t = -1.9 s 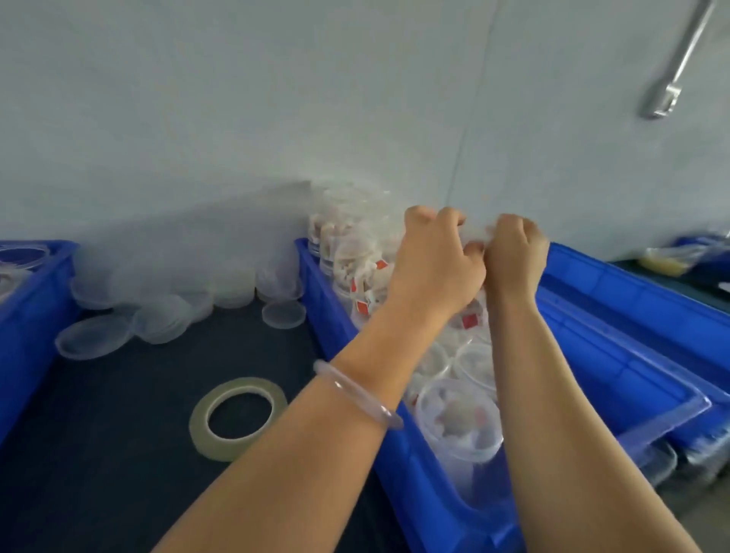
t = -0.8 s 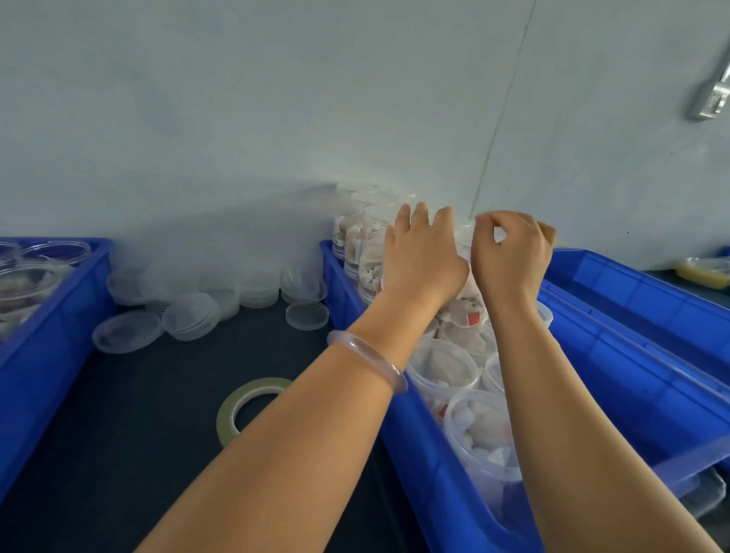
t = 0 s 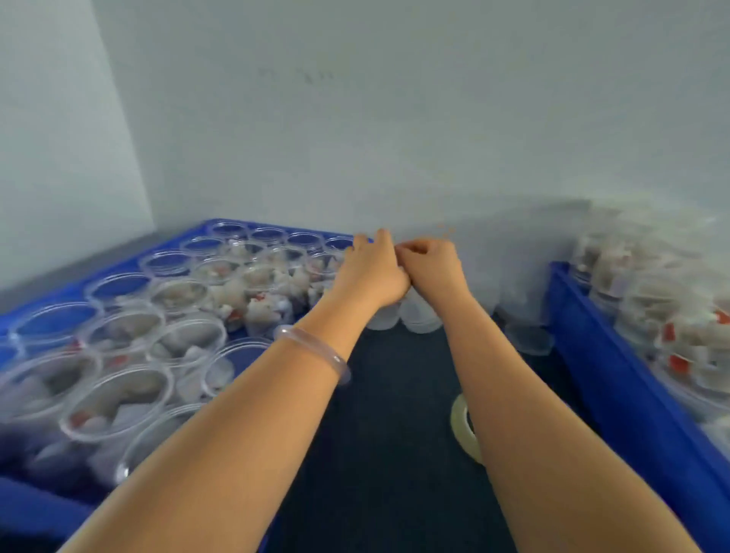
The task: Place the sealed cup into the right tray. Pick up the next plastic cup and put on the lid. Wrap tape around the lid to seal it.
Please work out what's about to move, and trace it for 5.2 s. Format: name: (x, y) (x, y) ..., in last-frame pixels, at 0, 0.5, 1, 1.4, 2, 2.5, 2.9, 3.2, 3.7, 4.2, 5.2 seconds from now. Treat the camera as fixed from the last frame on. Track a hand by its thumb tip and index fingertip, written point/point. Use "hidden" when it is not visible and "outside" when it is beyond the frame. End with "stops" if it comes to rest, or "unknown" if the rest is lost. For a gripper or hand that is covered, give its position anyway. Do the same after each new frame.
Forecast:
clear plastic cup of tea bags: (267, 300) (246, 292) (410, 229) (453, 344) (433, 350) (435, 352) (435, 355) (441, 386) (438, 403) (442, 407) (444, 386)
translucent round lid: hidden hidden hidden hidden hidden hidden (454, 307) (439, 345) (434, 357) (442, 363) (442, 352)
roll of clear tape: (468, 428) (468, 428) (468, 428) (468, 428) (468, 428) (468, 428) (468, 428) (468, 428) (468, 428) (468, 428) (509, 420)
left hand: (394, 268)/(382, 240) (273, 314)/(270, 291) (390, 201)/(395, 192) (473, 346)/(428, 301) (453, 362)/(423, 322) (454, 364)/(428, 325) (455, 364)/(425, 324) (464, 410)/(432, 348) (468, 407)/(443, 361) (467, 426)/(442, 361) (455, 390)/(432, 356)
right hand: (397, 254)/(391, 261) (318, 308)/(315, 303) (384, 257)/(444, 224) (427, 351)/(453, 330) (424, 330)/(435, 297) (440, 332)/(446, 327) (458, 311)/(463, 318) (424, 371)/(426, 326) (402, 360)/(426, 317) (421, 394)/(417, 329) (495, 437)/(498, 432)

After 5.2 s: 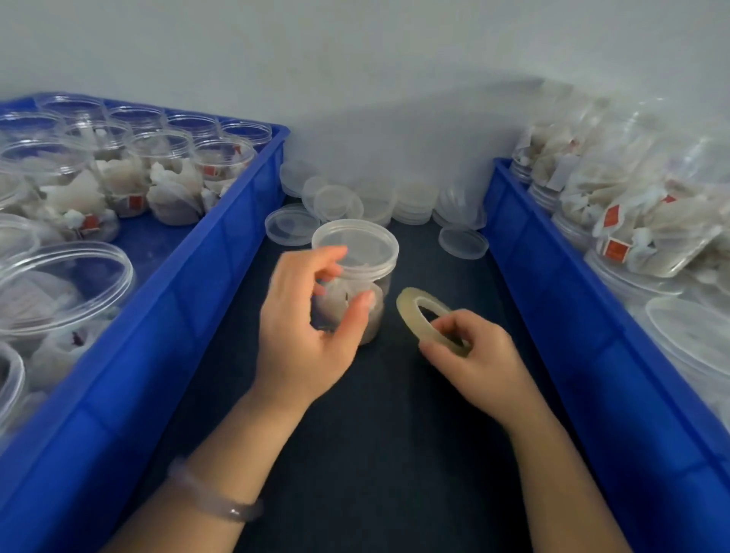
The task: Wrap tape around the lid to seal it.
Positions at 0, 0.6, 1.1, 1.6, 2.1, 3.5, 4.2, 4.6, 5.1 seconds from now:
clear plastic cup of tea bags: (352, 291) (352, 291) (352, 291) (352, 291) (352, 291) (344, 295) (339, 339) (351, 334) (331, 337)
translucent round lid: (355, 247) (355, 247) (355, 247) (355, 247) (355, 247) (347, 246) (346, 268) (344, 269) (337, 267)
roll of clear tape: (433, 323) (426, 318) (419, 322) (425, 321) (413, 323) (426, 261) (428, 278) (429, 290) (437, 300)
left hand: (370, 292)/(341, 252) (408, 333)/(409, 282) (393, 319)/(396, 326) (401, 330)/(401, 307) (391, 321)/(394, 324) (379, 277)/(340, 238) (336, 276)/(336, 259) (374, 308)/(336, 241) (343, 280)/(328, 247)
right hand: (418, 342)/(421, 336) (386, 363)/(414, 312) (377, 367)/(405, 301) (376, 361)/(410, 309) (377, 352)/(408, 293) (374, 272)/(381, 281) (385, 280)/(384, 255) (366, 284)/(360, 253) (394, 298)/(369, 263)

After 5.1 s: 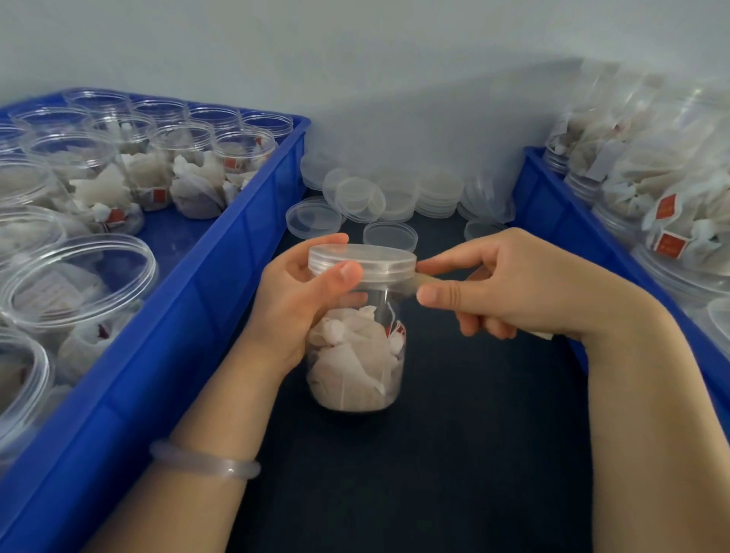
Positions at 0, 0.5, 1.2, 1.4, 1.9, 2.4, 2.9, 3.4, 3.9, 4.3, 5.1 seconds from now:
clear plastic cup of tea bags: (357, 336) (363, 337) (344, 325) (349, 337) (361, 323) (344, 341) (353, 358) (355, 335) (356, 351) (366, 344) (365, 337)
translucent round lid: (363, 261) (380, 264) (345, 247) (354, 255) (371, 255) (341, 268) (355, 286) (358, 276) (360, 289) (393, 290) hidden
roll of clear tape: (473, 299) (477, 303) (449, 288) (444, 284) (453, 288) (432, 296) (428, 296) (452, 304) (448, 299) (466, 322) (436, 309)
left hand: (372, 276)/(352, 241) (372, 273)/(364, 250) (354, 253)/(349, 245) (350, 260)/(364, 256) (368, 266)/(361, 234) (348, 277)/(347, 246) (349, 303)/(375, 261) (384, 332)/(361, 239) (382, 328)/(381, 260) (411, 375)/(422, 234) (418, 296)/(427, 271)
right hand: (428, 296)/(397, 257) (410, 295)/(379, 272) (423, 278)/(396, 238) (414, 276)/(392, 234) (391, 289)/(370, 256) (398, 305)/(370, 249) (393, 317)/(358, 261) (389, 327)/(367, 264) (404, 329)/(367, 253) (393, 343)/(385, 259) (410, 329)/(418, 290)

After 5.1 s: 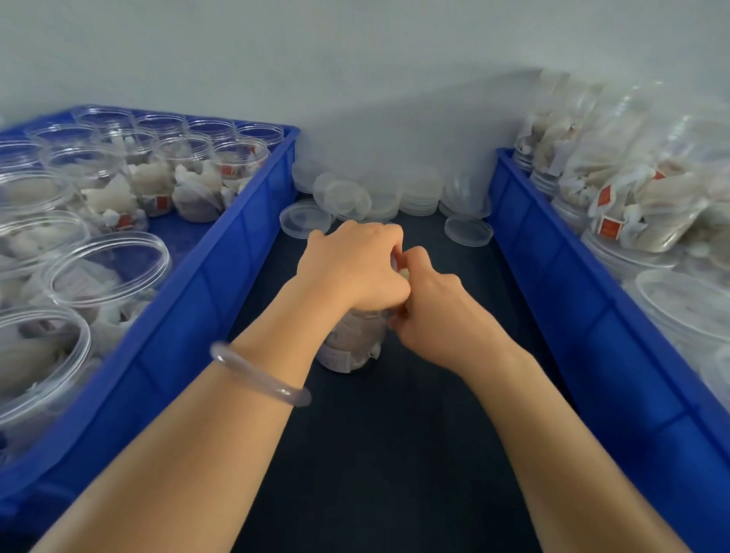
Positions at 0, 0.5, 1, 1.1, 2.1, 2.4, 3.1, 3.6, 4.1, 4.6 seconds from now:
clear plastic cup of tea bags: (352, 319) (348, 285) (341, 291) (341, 289) (342, 313) (338, 314) (349, 322) (352, 329) (366, 329) (364, 328)
translucent round lid: hidden hidden (343, 243) (338, 244) (332, 255) (330, 253) (346, 262) (345, 267) (366, 283) (362, 283)
roll of clear tape: (406, 285) (404, 310) (425, 310) (423, 310) (436, 320) stops
left hand: (396, 278)/(402, 257) (385, 253)/(377, 240) (349, 189)/(335, 168) (305, 219)/(315, 214) (274, 249)/(329, 247) (271, 239)/(334, 245) (286, 244)/(349, 253) (284, 249)/(351, 256) (329, 261)/(362, 257) (331, 241)/(334, 221)
right hand: (390, 308)/(395, 274) (394, 328)/(385, 295) (365, 326)/(395, 307) (363, 332)/(390, 301) (374, 275)/(373, 265) (376, 276)/(370, 279) (394, 265)/(385, 261) (379, 287)/(379, 250) (414, 233)/(369, 242) (401, 239)/(375, 228)

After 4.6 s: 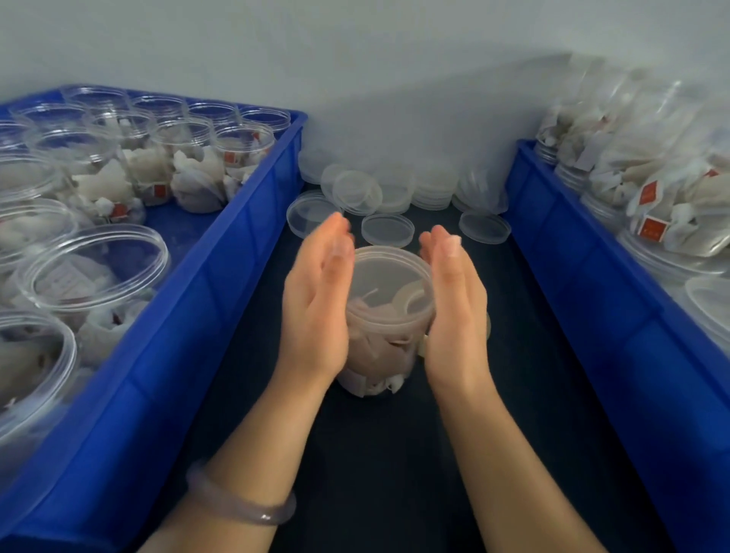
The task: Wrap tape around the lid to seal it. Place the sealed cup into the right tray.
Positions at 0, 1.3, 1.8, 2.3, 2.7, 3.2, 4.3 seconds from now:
clear plastic cup of tea bags: (380, 333) outside outside outside outside outside hidden
translucent round lid: (386, 287) outside outside outside outside outside hidden
left hand: (353, 239)/(352, 216) outside unknown
right hand: (437, 239)/(400, 225) outside unknown

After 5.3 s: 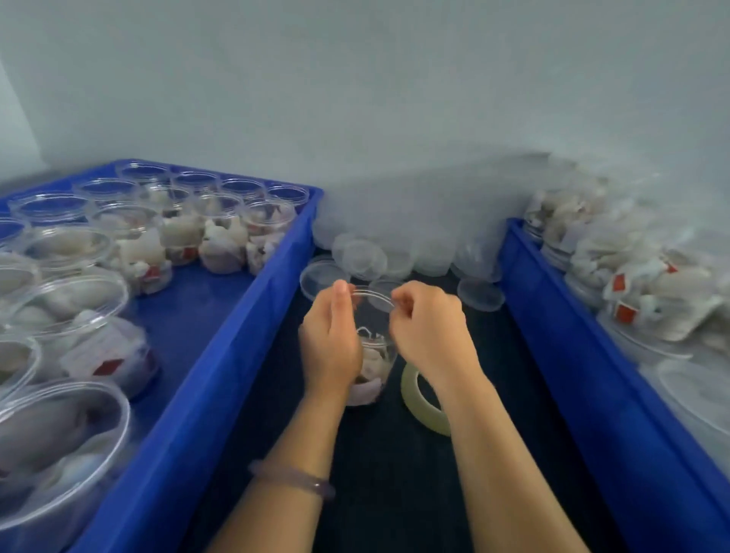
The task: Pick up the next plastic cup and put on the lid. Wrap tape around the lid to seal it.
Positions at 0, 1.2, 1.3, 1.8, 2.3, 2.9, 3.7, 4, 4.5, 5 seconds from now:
roll of clear tape: (439, 396) (439, 396) (439, 396) (439, 396) (439, 396) (439, 396) (446, 384) (434, 385) stops
clear plastic cup of tea bags: (365, 348) (391, 358) (391, 359) (390, 366) (391, 362) (388, 369) (367, 331) stops
translucent round lid: (388, 290) (413, 301) (401, 313) (386, 322) (395, 322) (389, 323) (370, 301) stops
left hand: (333, 280)/(363, 292) (348, 307)/(402, 319) (349, 304)/(403, 316) (341, 301)/(397, 310) (340, 309)/(391, 328) (353, 310)/(399, 317) (415, 368)/(409, 364) (436, 388)/(420, 337) (406, 379)/(411, 371) (419, 399)/(415, 353)
right hand: (394, 303)/(383, 306) (386, 315)/(380, 267) (376, 328)/(366, 282) (371, 343)/(347, 299) (376, 356)/(386, 330) (348, 346)/(371, 288) (426, 415)/(430, 397) (427, 395)/(419, 373) (416, 420)/(408, 374) (421, 414)/(411, 374)

